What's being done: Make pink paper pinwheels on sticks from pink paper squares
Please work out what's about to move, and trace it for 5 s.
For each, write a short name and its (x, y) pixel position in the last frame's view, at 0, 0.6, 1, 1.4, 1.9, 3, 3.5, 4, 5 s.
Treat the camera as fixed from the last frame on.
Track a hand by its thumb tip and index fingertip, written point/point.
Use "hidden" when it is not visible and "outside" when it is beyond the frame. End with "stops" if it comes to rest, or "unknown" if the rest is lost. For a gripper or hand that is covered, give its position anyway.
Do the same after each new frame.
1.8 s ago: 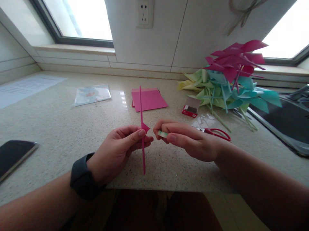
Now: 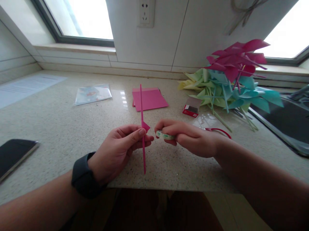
small roll of clear tape: (165, 135) (165, 137) (160, 141) (161, 143) (159, 141) (164, 132) (162, 136) (162, 132) (164, 136)
left hand: (148, 130)/(147, 131) (148, 130)/(147, 131) (149, 134)/(149, 138) (150, 134)/(150, 138) (147, 131)/(148, 132) (149, 133)/(149, 136) stops
right hand: (172, 140)/(177, 147) (171, 141)/(174, 147) (161, 145)/(163, 151) (167, 148)/(162, 154) (169, 144)/(173, 148) (167, 135)/(169, 143) (169, 140)/(169, 151) (169, 138)/(170, 147) (170, 141)/(175, 146)

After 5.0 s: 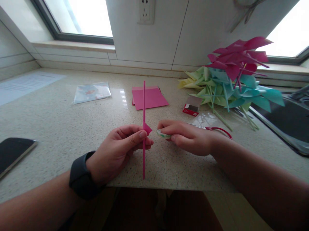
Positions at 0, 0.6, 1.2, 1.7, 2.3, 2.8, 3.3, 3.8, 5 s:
pink rolled paper stick: (144, 130) (144, 130) (144, 130) (144, 129) (146, 131) (147, 132) stops
small roll of clear tape: (164, 135) (160, 132) (163, 130) (164, 129) (159, 140) (158, 141) stops
left hand: (149, 132)/(149, 135) (148, 132)/(148, 135) (148, 132)/(148, 134) (148, 131)/(149, 133) (149, 134)/(151, 139) (151, 135)/(152, 141) (152, 138)/(154, 141) stops
right hand: (170, 140)/(175, 145) (163, 138)/(166, 147) (159, 139)/(163, 129) (168, 131)/(167, 140) (164, 144)/(164, 152) (164, 147)/(161, 157) (163, 149)/(157, 159) (161, 151)/(161, 160) (168, 148)/(171, 154)

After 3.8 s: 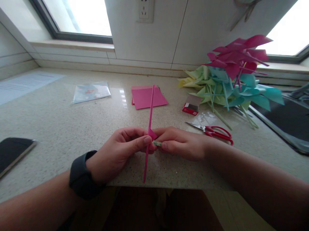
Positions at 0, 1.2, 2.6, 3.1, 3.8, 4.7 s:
right hand: (160, 150)/(160, 159) (167, 147)/(170, 153) (166, 148)/(160, 154) unknown

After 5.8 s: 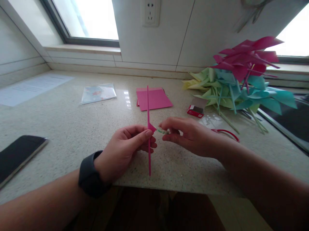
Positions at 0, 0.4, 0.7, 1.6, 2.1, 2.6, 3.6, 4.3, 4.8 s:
small roll of clear tape: (163, 131) (156, 136) (157, 144) (155, 136) (169, 119) (167, 123) (162, 133) (161, 131) (160, 129)
left hand: (153, 132)/(155, 135) (154, 133)/(156, 135) (157, 137)/(158, 141) (154, 130)/(155, 133) (153, 128)/(150, 130) (154, 131)/(151, 133) (155, 132)/(153, 135) (156, 134)/(154, 137) (153, 132)/(152, 134)
right hand: (161, 138)/(163, 134) (157, 142)/(163, 139) (162, 135)/(161, 132) (163, 125)/(165, 123) (166, 124)/(168, 118) (165, 136)/(152, 133) (162, 138)/(158, 131) (161, 126)/(158, 129) (161, 128)/(164, 126)

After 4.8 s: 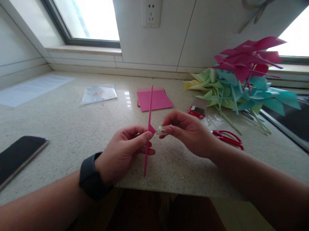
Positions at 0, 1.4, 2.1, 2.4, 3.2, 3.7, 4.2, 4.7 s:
pink rolled paper stick: (149, 130) (154, 132) (157, 136) (157, 136) (158, 134) (157, 132) (158, 131) (161, 131)
small roll of clear tape: (161, 130) (168, 132) (172, 134) (173, 133) (172, 130) (170, 129) (169, 128) (167, 129)
left hand: (154, 133)/(153, 135) (158, 137)/(157, 138) (164, 146)/(161, 141) (162, 143)/(161, 140) (162, 139)/(161, 139) (163, 140)/(160, 140) (160, 137)/(161, 139) (164, 143)/(162, 144)
right hand: (162, 129)/(165, 127) (159, 134)/(156, 134) (160, 135)/(161, 137) (159, 134)/(160, 135) (157, 133)/(157, 135) (157, 131)/(155, 134) (158, 132)/(151, 131) (158, 133)/(159, 136)

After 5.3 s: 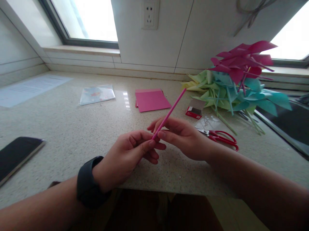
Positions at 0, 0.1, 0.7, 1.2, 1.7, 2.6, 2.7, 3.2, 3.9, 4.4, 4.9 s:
pink rolled paper stick: (159, 130) (157, 130) (157, 129) (157, 128) (159, 128) (159, 129) (160, 129) (161, 129) (156, 126) (152, 129) (151, 131)
left hand: (161, 140)/(162, 145) (160, 139)/(161, 144) (155, 140)/(162, 145) (159, 140)/(157, 143) (154, 137)/(160, 140) (159, 143)/(157, 147) (158, 141)/(159, 146) (157, 141)/(162, 152) (159, 135)/(152, 124) (158, 133)/(154, 129) (156, 132)/(156, 132)
right hand: (157, 135)/(155, 135) (158, 134)/(154, 135) (157, 132)/(154, 136) (157, 128)/(156, 132) (159, 128)/(149, 128) (157, 130)/(154, 134) (157, 131)/(152, 135) (158, 133)/(151, 136) (154, 130)/(154, 132) (156, 133)/(159, 141) (158, 132)/(162, 140)

